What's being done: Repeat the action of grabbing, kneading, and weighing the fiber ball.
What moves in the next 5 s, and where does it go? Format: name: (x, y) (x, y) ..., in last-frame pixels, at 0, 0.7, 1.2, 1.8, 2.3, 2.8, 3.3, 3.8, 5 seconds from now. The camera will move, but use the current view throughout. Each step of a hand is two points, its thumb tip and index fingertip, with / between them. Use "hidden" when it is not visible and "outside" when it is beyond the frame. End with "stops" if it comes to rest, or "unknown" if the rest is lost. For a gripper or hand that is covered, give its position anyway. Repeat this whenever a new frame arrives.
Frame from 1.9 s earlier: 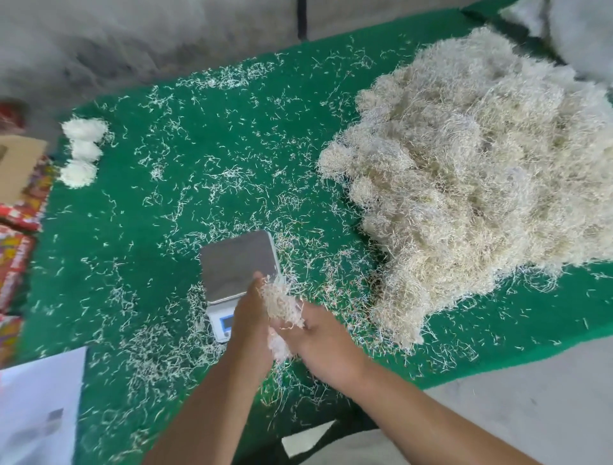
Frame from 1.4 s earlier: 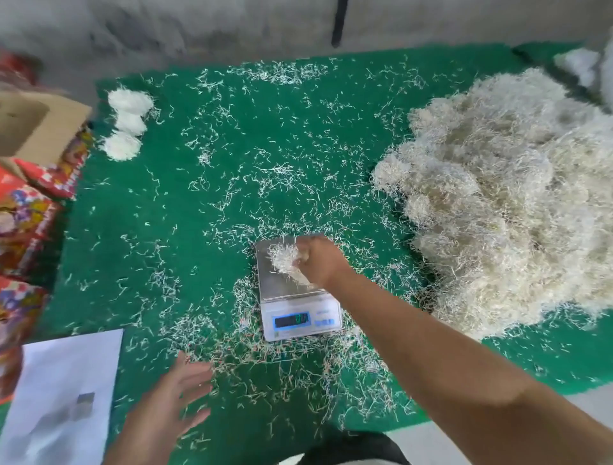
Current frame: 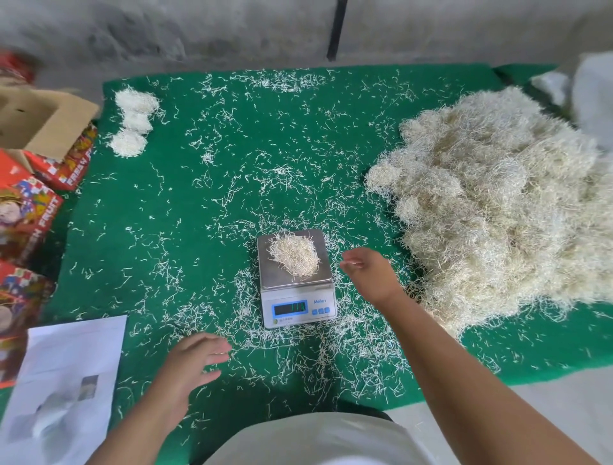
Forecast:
white fiber ball: (295, 255) (284, 251) (283, 258) (368, 276) (418, 284) (393, 289) (370, 288) (347, 286) (464, 303)
left hand: (220, 342)/(225, 345) (187, 391)/(192, 394) (223, 370)/(224, 375) (401, 286)/(378, 273) (400, 285)/(392, 227) (383, 308)/(375, 266) unknown
right hand: (343, 263)/(342, 255) (285, 275)/(286, 223) (299, 276)/(293, 258) (367, 306)/(374, 232) (447, 296)/(450, 291) (470, 270)/(476, 276) (528, 258)/(527, 261) (531, 252)/(551, 239) (432, 288)/(435, 286)

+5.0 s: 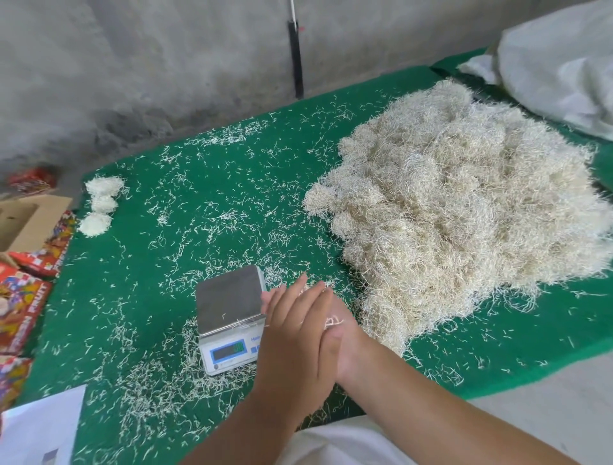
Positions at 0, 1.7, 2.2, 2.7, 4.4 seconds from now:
white fiber ball: (321, 321) (285, 306) (241, 296) (241, 284) (220, 295)
right hand: (314, 308)/(305, 307) (278, 309)/(304, 300) (248, 304)/(258, 294) (245, 291)/(261, 273) (127, 417)/(146, 379)

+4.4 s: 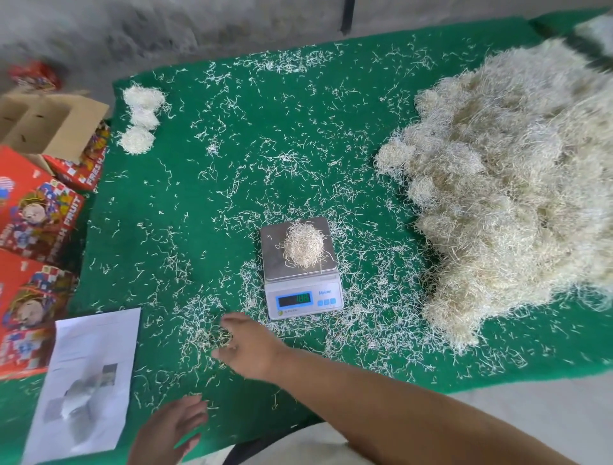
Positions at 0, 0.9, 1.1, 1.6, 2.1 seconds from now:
white fiber ball: (304, 244) (302, 242) (294, 244) (267, 218) (216, 162)
left hand: (189, 403)/(200, 399) (204, 406)/(208, 406) (201, 407)/(206, 411) (222, 249)/(210, 239) (228, 231)/(216, 219)
right hand: (215, 351)/(224, 317) (304, 259)/(319, 216) (293, 261)/(291, 219) (269, 228)/(264, 201) (220, 170)/(215, 149)

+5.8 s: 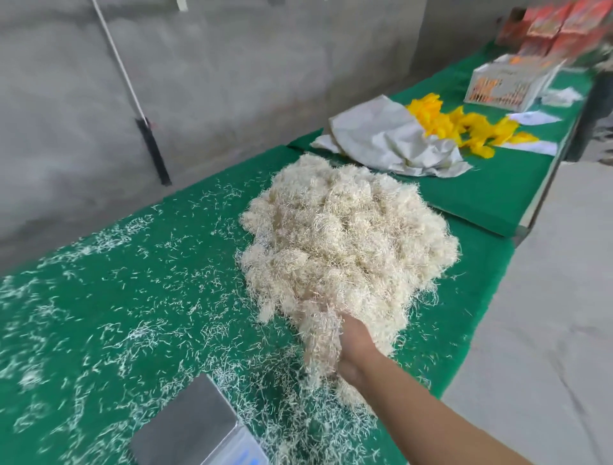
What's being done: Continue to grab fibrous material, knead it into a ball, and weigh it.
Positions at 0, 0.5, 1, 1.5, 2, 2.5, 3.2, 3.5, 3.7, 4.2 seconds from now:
white fiber ball: hidden hidden hidden (296, 432) (312, 390) (217, 379) (288, 295) (276, 293) (286, 281) (308, 259)

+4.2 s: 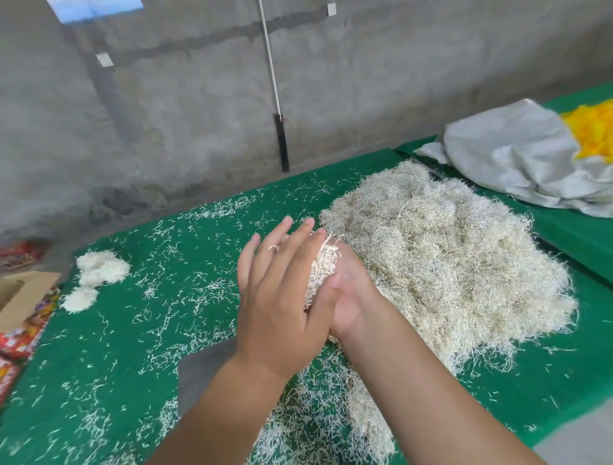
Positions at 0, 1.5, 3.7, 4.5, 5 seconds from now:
white fiber ball: (319, 267) (295, 310) (211, 369) stops
left hand: (329, 267)/(320, 233) (256, 302)/(308, 312) unknown
right hand: (305, 242)/(285, 245) (288, 273)/(280, 306) unknown

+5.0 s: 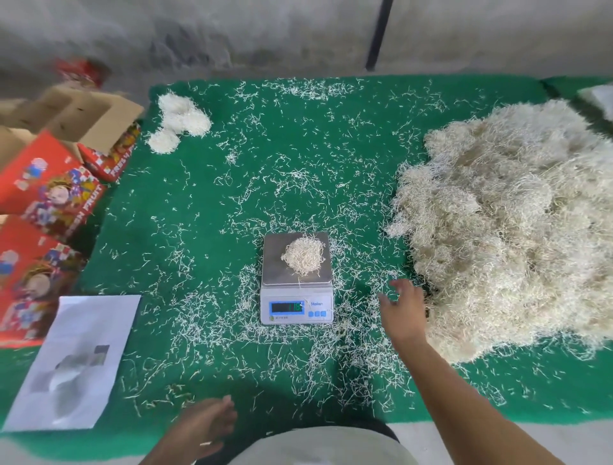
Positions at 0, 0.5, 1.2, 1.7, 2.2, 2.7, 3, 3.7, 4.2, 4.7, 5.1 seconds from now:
white fiber ball: (304, 255) (299, 259) (349, 307) (351, 341) (331, 328) (312, 316) (323, 309) (340, 293) (343, 310) (307, 309) (299, 321)
left hand: (232, 401)/(236, 410) outside (363, 295)/(342, 261) (356, 324)/(328, 285) (348, 315)/(308, 288) (323, 300)/(296, 285) (343, 311)/(312, 280) (358, 287)/(327, 271) (350, 304)/(325, 274) (307, 320)/(298, 289) (295, 330)/(273, 295)
right hand: (381, 297)/(392, 285) (319, 272)/(304, 243) (343, 342)/(353, 265) (380, 342)/(386, 346) (345, 328)/(362, 324) (335, 325)/(344, 314) (343, 317)/(350, 301) (381, 289)/(385, 271) (454, 306)/(444, 288) (496, 292)/(485, 283) (534, 310)/(537, 308)

